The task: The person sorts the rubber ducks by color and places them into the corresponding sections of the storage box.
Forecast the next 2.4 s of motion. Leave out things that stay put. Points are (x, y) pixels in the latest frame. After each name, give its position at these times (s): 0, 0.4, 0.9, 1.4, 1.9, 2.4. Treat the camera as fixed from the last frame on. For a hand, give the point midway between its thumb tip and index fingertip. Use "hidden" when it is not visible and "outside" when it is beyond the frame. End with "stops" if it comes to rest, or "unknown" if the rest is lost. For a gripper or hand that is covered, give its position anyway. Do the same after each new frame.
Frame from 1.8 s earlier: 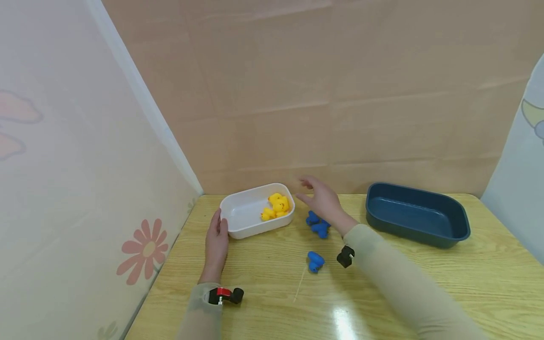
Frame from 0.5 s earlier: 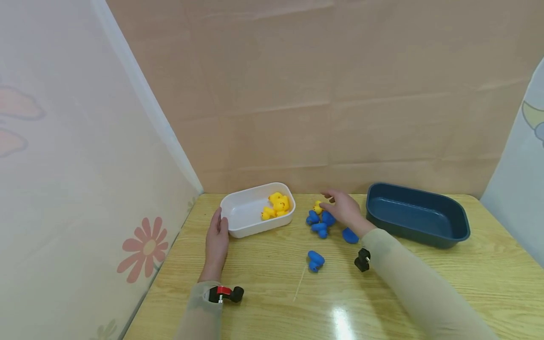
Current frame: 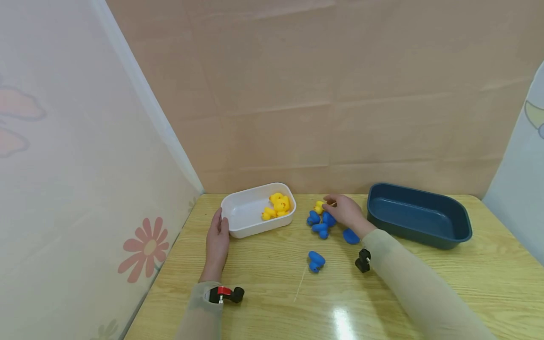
yellow rubber duck: (320, 207) (320, 207) (320, 206) (318, 200) (307, 195) (292, 195)
right hand: (329, 203) (329, 206) (330, 204) (328, 200) (317, 194) (301, 195)

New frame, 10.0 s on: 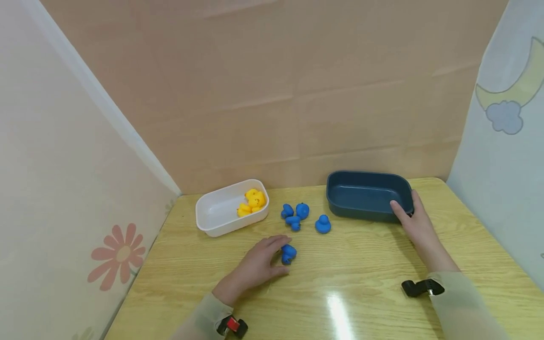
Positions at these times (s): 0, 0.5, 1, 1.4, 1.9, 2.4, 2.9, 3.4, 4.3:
dark blue plastic tray: (370, 196) (360, 194) (355, 191) stops
blue rubber duck: (289, 254) (289, 254) (289, 253) (289, 253) (295, 239) (301, 213) (314, 201) (319, 195) (331, 201)
left hand: (295, 257) (294, 256) (293, 258) (294, 258) (299, 243) (307, 216) (320, 205) (325, 197) (324, 191)
right hand: (413, 196) (402, 191) (397, 189) (395, 193) stops

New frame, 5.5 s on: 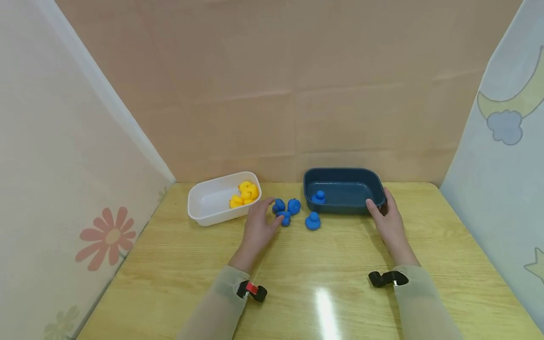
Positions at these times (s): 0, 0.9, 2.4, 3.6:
blue rubber duck: (285, 218) (284, 218) (288, 209) (308, 191)
left hand: (283, 209) (289, 220) (291, 212) (314, 194)

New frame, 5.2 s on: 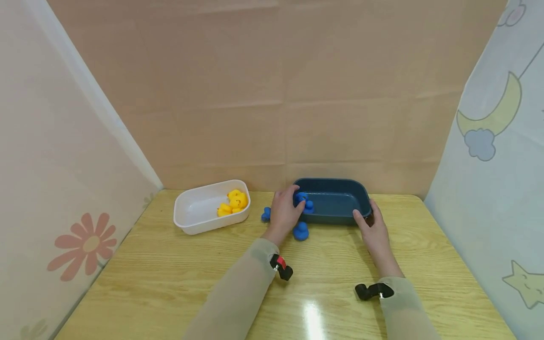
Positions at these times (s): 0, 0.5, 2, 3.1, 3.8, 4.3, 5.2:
blue rubber duck: (266, 214) (266, 214) (266, 214) (269, 215) (269, 214) (271, 207) (287, 203)
left hand: (307, 195) (297, 197) (275, 214) (271, 216) (272, 215) (273, 210) (292, 206)

